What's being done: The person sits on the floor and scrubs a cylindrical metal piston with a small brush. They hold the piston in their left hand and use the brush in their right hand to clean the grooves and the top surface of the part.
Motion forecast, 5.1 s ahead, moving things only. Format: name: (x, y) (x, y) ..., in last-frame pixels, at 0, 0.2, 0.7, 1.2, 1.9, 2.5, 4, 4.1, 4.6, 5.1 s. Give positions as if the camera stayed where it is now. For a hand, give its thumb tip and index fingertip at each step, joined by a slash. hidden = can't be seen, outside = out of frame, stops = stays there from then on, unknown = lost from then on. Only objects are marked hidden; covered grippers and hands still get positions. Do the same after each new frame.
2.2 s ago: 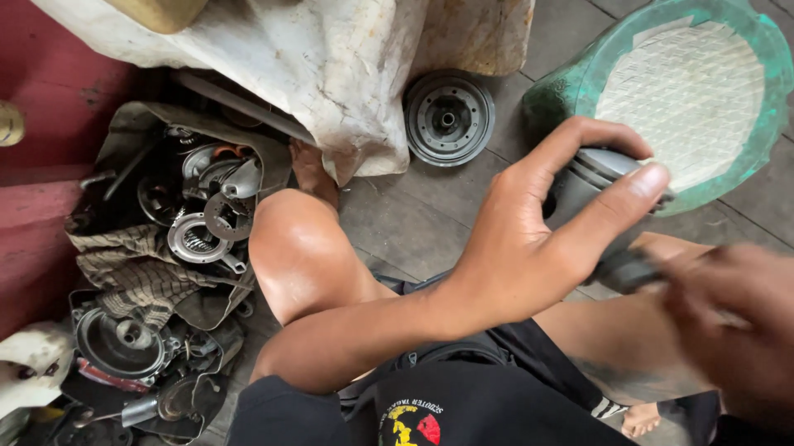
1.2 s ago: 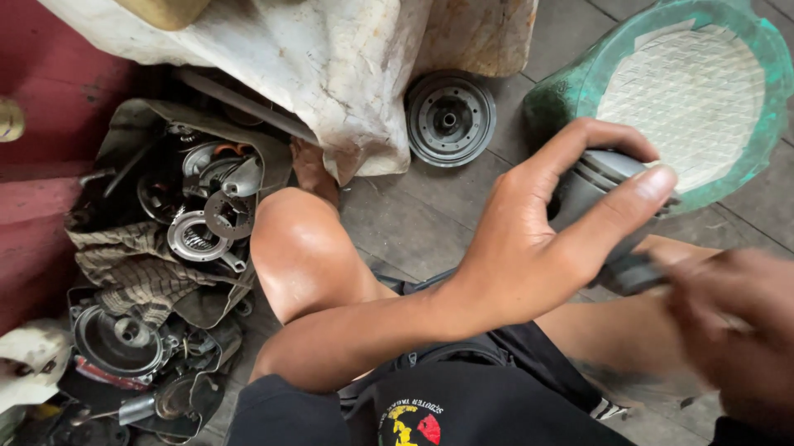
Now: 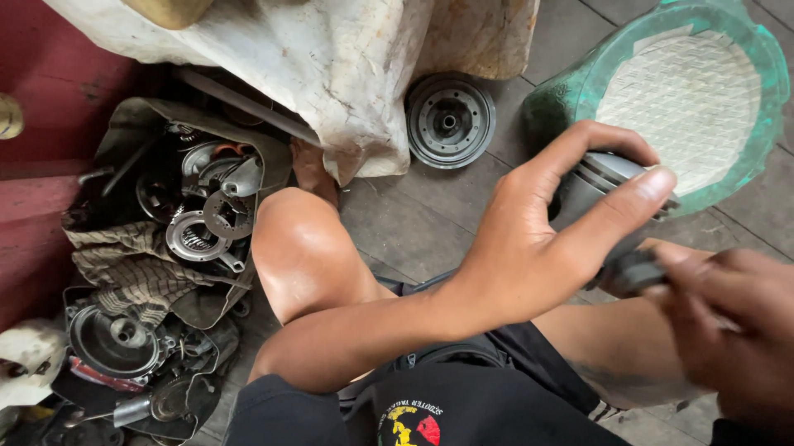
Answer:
small dark brush: (638, 273) (664, 260) (666, 254) (680, 246) (681, 248) (665, 257) (672, 250) (643, 270) (673, 244) (681, 238)
right hand: (677, 281)/(666, 246) (688, 269)/(695, 268) (685, 273)/(690, 259) (689, 265)/(693, 235) (678, 243)/(665, 302) (685, 276)/(688, 239) (686, 285)/(702, 320) (678, 269)/(680, 287) (689, 264)/(688, 232) (689, 258)/(686, 241)

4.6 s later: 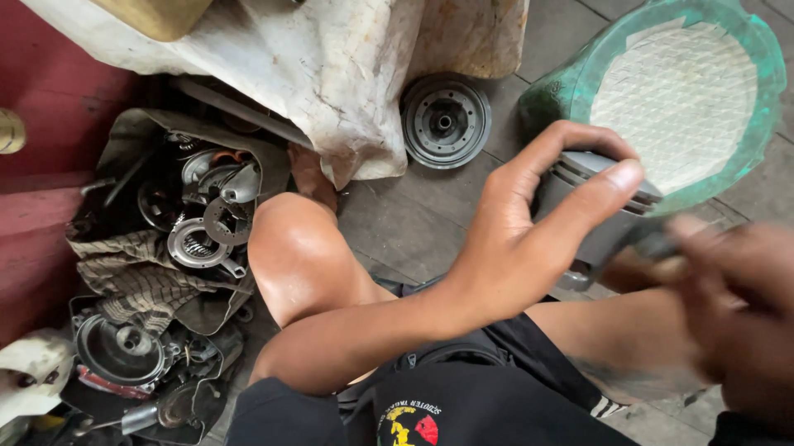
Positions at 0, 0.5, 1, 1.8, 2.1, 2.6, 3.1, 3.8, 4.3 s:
grey metal piston: (592, 216) (596, 216) (601, 212) (595, 205) (598, 207) (613, 213) (605, 209) (597, 202) (606, 211)
small dark brush: (656, 240) (665, 234) (674, 225) (666, 227) (653, 241) (670, 248) (662, 236) (664, 228) (680, 230)
left hand: (624, 173)/(630, 168) (635, 180)/(635, 170) (602, 179)/(630, 152) (637, 175)/(627, 131) (579, 157)/(621, 138) (631, 172)/(639, 152) (600, 156)/(631, 144) (613, 158)/(629, 137) (618, 163)/(654, 140)
right hand: (672, 259)/(670, 228) (674, 254)/(671, 237) (678, 239)/(675, 246) (686, 245)/(692, 213) (680, 249)/(682, 267) (658, 273)/(653, 249) (679, 257)/(676, 238) (661, 239)/(692, 316) (692, 259)/(676, 233)

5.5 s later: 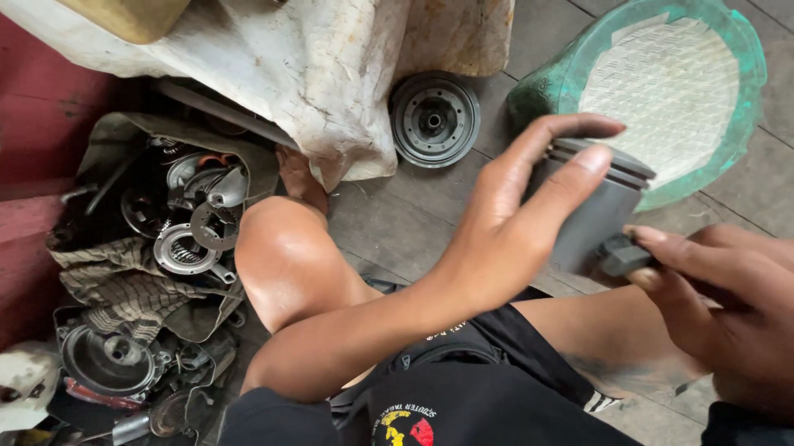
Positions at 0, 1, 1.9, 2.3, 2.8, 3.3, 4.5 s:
grey metal piston: (587, 207) (606, 213) (587, 204) (593, 203) (590, 196) (583, 198) (595, 205)
small dark brush: (624, 256) (696, 232) (621, 269) (661, 232) (624, 263) (607, 277) (662, 226)
left hand: (599, 158)/(623, 135) (648, 194)/(637, 137) (628, 175)/(614, 151) (632, 173)/(614, 147) (635, 173)/(611, 140) (635, 179)/(616, 147) (644, 178)/(623, 148)
right hand: (662, 267)/(654, 241) (707, 274)/(689, 232) (663, 299)/(653, 240) (671, 263)/(639, 239) (645, 274)/(648, 230) (640, 264)/(633, 264) (663, 262)/(658, 239)

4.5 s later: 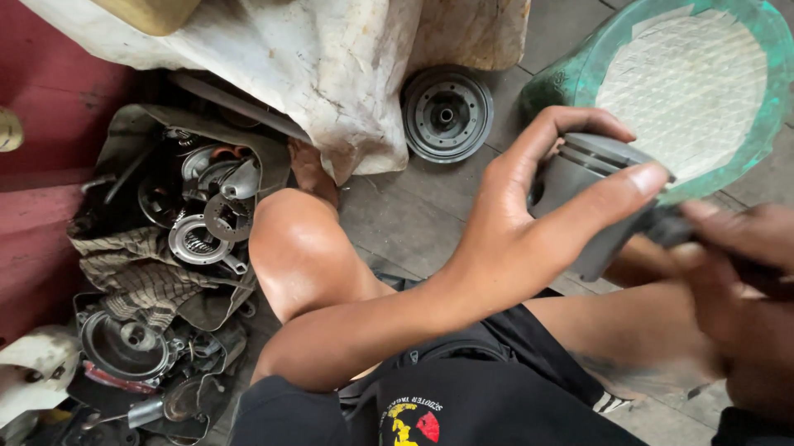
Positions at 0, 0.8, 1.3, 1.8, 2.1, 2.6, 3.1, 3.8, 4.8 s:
small dark brush: (670, 228) (678, 232) (669, 239) (634, 266) (640, 261) (624, 271) (606, 282) (670, 230) (622, 267)
right hand: (670, 264)/(666, 240) (670, 238)/(649, 273) (672, 290)/(636, 245) (655, 284)/(650, 237) (666, 290)/(648, 238) (652, 276)/(657, 239) (667, 306)/(598, 247) (666, 265)/(657, 242) (648, 282)/(644, 241)

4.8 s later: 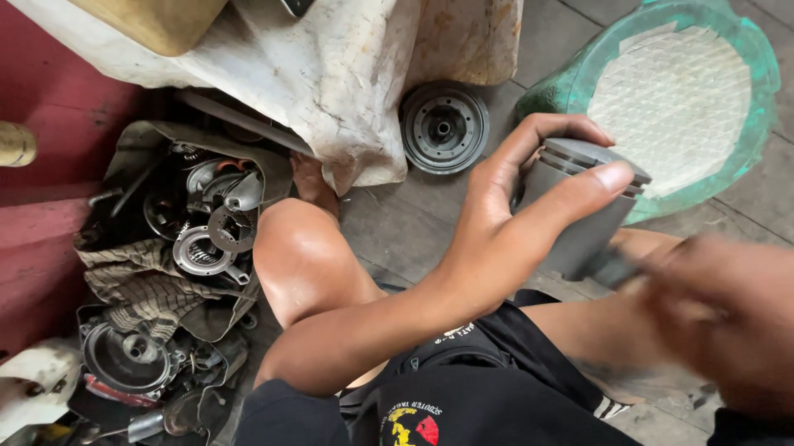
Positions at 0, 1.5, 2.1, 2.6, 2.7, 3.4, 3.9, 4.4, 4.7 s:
small dark brush: (613, 268) (631, 248) (594, 292) (609, 278) (616, 272) (615, 275) (664, 230) (665, 226) (655, 231)
right hand: (638, 281)/(633, 242) (622, 292)/(596, 257) (643, 293)/(608, 290) (648, 269)/(654, 291) (641, 287)/(632, 245) (643, 263)/(628, 271) (667, 257)/(662, 263) (655, 238)/(631, 274) (665, 258)/(649, 226)

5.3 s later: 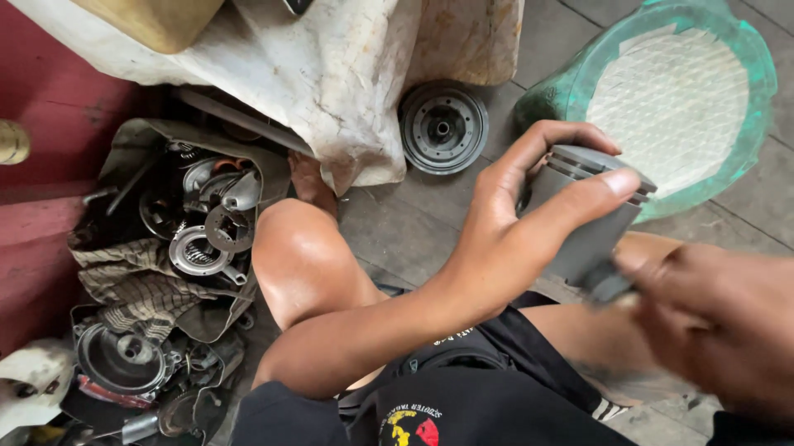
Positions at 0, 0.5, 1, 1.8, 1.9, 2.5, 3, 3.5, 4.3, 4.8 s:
small dark brush: (608, 284) (624, 267) (658, 234) (627, 259) (611, 278) (674, 226) (664, 237) (629, 268) (645, 261) (631, 271)
right hand: (654, 280)/(632, 286) (655, 249)/(613, 243) (670, 260)/(659, 221) (652, 256)/(642, 260) (623, 295)/(616, 259) (653, 256)/(646, 259) (675, 273)/(626, 252) (654, 290)/(624, 248) (663, 286)/(631, 264) (653, 297)/(630, 255)

